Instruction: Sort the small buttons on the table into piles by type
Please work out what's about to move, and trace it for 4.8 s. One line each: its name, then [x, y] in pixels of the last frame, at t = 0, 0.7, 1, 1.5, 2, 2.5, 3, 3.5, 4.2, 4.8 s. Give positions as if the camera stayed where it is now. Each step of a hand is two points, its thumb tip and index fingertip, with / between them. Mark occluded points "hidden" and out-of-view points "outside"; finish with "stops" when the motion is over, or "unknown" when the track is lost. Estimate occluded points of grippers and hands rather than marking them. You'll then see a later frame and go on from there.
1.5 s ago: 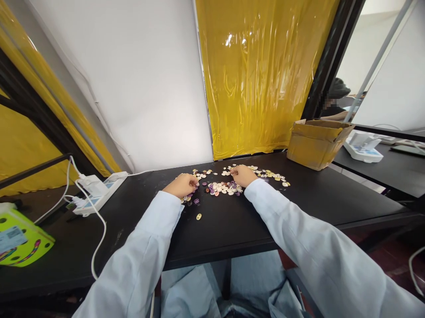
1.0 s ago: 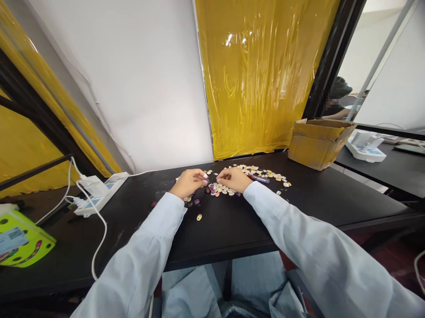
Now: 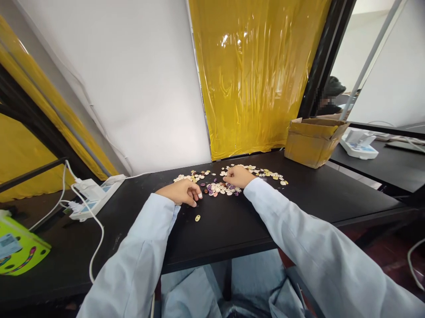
left hand: [197, 207]/[201, 200] [217, 188]/[216, 180] [213, 185]/[211, 179] [190, 195]/[194, 191] [201, 191]/[205, 185] [216, 194]/[213, 173] [208, 187]/[208, 176] [190, 197]/[195, 192] [215, 183]/[212, 175] [209, 179]/[206, 174]
right hand: [226, 179]/[230, 183] [216, 186]/[219, 187] [226, 183]/[229, 184] [226, 181]/[228, 183] [222, 182]/[225, 185] [213, 188]/[216, 192] [227, 180]/[229, 181] [225, 180]/[227, 183] [213, 186]/[217, 189] [224, 183]/[229, 184]

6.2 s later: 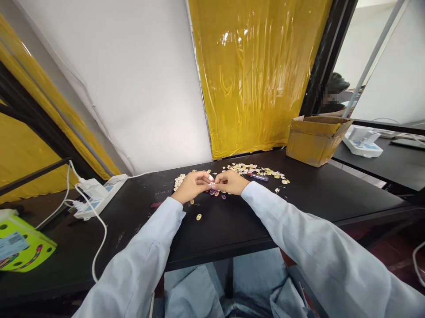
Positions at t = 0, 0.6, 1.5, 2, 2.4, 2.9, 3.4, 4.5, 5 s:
slim purple pen-like tool: [259, 177] hidden hidden [251, 171] [242, 161] hidden hidden hidden hidden
left hand: [215, 187]/[212, 182] [205, 185]/[204, 180] [193, 186]/[191, 188] [201, 188]/[203, 185] [205, 184]/[209, 182] [211, 177]/[214, 176] [215, 178]/[218, 176] [217, 186]/[223, 185] [216, 179]/[217, 177]
right hand: [211, 188]/[216, 190] [223, 185]/[230, 185] [231, 170]/[236, 174] [250, 177]/[252, 176] [243, 164]/[243, 165] [218, 187]/[221, 193] [218, 186]/[218, 191] [217, 188]/[219, 196] [219, 185]/[219, 191]

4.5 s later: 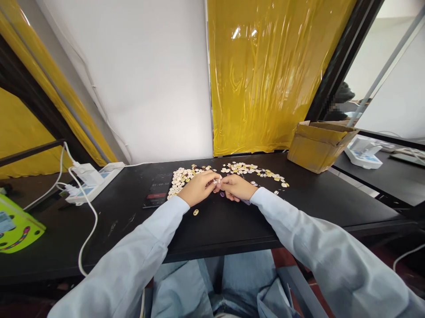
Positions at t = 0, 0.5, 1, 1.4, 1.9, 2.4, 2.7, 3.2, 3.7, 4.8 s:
left hand: [216, 183]/[222, 182] [216, 176]/[217, 174] [218, 180]/[216, 178] [219, 187]/[219, 186] [219, 177]/[216, 176] [220, 179]/[219, 181] [215, 179]/[213, 182] [216, 182]/[213, 187] [223, 179]/[223, 181] [226, 192]/[225, 181]
right hand: [216, 185]/[217, 193] [219, 182]/[217, 188] [220, 184]/[219, 191] [221, 189]/[221, 195] [221, 180]/[224, 186] [220, 183]/[224, 188] [233, 170]/[232, 173] [248, 175]/[246, 173] [232, 174]/[233, 175] [233, 182]/[229, 177]

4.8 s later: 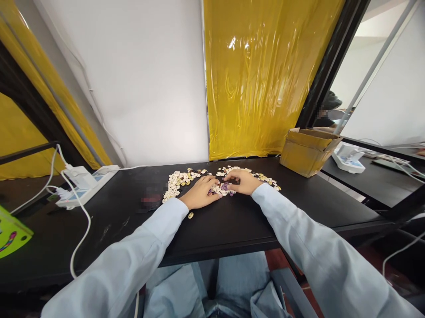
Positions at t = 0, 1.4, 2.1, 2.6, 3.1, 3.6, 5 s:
pale yellow button: [191, 216] hidden [187, 210] [200, 210] stops
left hand: [221, 196]/[221, 185] [189, 221]/[194, 213] [183, 216]/[187, 209] [203, 199]/[200, 196] [222, 193]/[223, 183] [220, 199]/[224, 189] [217, 178]/[213, 178]
right hand: [228, 186]/[224, 181] [233, 183]/[229, 182] [251, 188]/[246, 186] [239, 183]/[236, 180] [239, 189]/[229, 187] [235, 187]/[229, 185] [226, 182]/[228, 180]

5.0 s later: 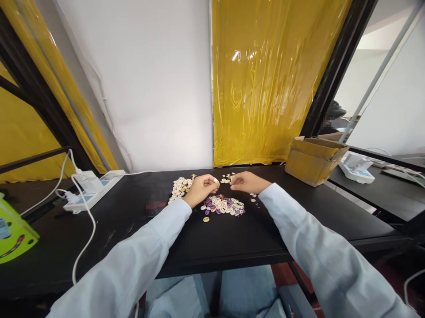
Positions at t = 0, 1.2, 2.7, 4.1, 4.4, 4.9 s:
right hand: [230, 189]/[232, 187] [228, 183]/[227, 185] [222, 185]/[220, 188] stops

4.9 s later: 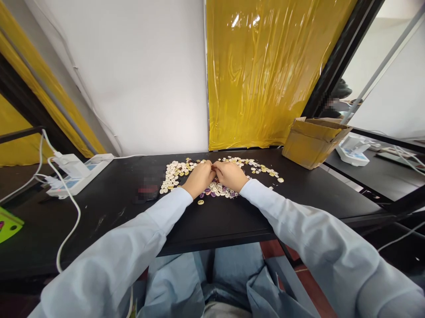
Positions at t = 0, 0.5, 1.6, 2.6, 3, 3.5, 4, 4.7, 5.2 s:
left hand: [212, 171]/[214, 171] [220, 167]/[219, 167] [213, 170]/[215, 169] [209, 173]/[212, 172] [211, 174]/[209, 172] [213, 173]/[212, 170] [216, 169]/[213, 167] [215, 169]/[213, 166] [217, 172]/[214, 169]
right hand: [217, 171]/[214, 171] [217, 167]/[215, 167] [225, 168]/[225, 168] [242, 170]/[242, 168] [238, 175]/[241, 173] [219, 173]/[218, 170] [215, 170]/[217, 167] [216, 168]/[220, 165] [216, 172]/[218, 167]

